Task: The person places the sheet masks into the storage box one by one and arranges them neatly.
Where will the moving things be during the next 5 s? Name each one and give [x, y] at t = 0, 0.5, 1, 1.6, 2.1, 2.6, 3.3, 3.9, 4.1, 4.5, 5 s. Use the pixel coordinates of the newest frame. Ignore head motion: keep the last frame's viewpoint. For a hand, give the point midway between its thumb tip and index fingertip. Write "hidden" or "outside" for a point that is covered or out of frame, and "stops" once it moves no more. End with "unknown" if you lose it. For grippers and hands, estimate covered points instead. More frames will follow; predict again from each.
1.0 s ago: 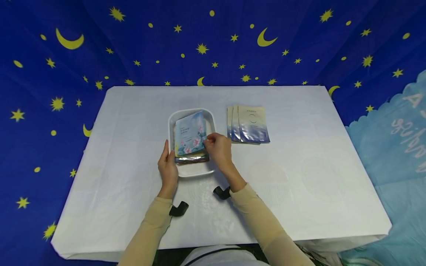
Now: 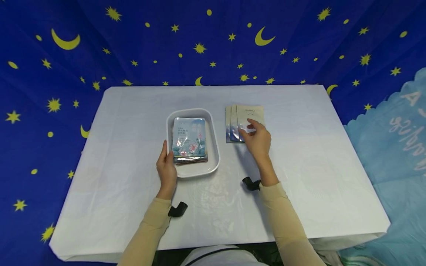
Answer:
cream and blue sheet mask packet: [251, 121] [251, 121] [251, 121] [251, 123] [253, 122] [243, 116] [204, 127] [192, 136] [191, 136] [192, 139] [189, 141]
right hand: [242, 124] [263, 126] [267, 132] [265, 138] [267, 136] [257, 132] [222, 139] [207, 143] [206, 143] [206, 142] [230, 128]

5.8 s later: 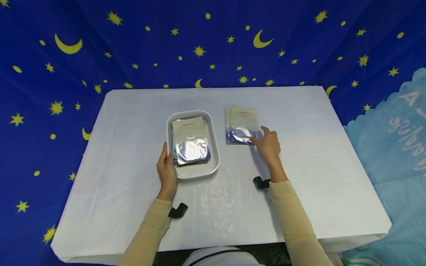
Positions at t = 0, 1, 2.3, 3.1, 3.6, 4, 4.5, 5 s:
cream and blue sheet mask packet: [244, 126] [244, 125] [226, 115] [190, 133] [188, 139] stops
right hand: [256, 132] [256, 140] [246, 129] [211, 142] [207, 143] [216, 140] [242, 126] [254, 132]

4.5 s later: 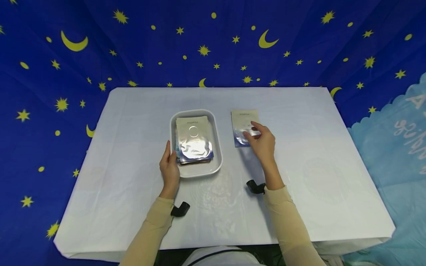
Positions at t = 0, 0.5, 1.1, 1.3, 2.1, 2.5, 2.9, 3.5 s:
cream and blue sheet mask packet: [247, 128] [247, 128] [245, 128] [245, 128] [247, 121] [224, 120] [200, 131] [194, 136]
right hand: [246, 127] [258, 132] [260, 139] [260, 141] [262, 136] [243, 136] [218, 144] [210, 146]

